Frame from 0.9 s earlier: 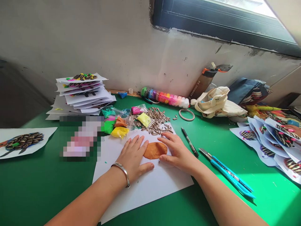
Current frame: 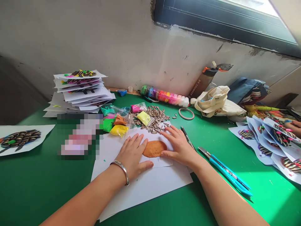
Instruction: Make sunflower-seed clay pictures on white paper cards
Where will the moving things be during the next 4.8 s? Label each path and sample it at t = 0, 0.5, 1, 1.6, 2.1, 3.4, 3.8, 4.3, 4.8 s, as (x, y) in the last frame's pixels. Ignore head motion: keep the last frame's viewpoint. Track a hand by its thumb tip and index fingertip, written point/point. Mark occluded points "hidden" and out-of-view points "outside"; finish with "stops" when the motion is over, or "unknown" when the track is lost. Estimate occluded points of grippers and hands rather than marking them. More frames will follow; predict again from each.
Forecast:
right hand: (162, 153)/(161, 133) (162, 154)/(160, 132) (164, 152)/(163, 132) (158, 155)/(157, 134) (153, 156)/(149, 139) (152, 155)/(151, 139) (154, 155)/(151, 138) (158, 152)/(158, 134) (158, 153)/(158, 132)

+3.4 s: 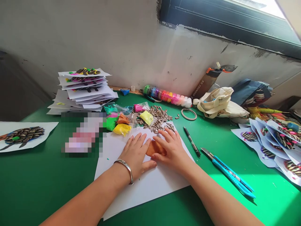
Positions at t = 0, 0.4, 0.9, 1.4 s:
right hand: (155, 155)/(154, 138) (156, 154)/(154, 138) (161, 152)/(160, 134) (161, 152)/(161, 132)

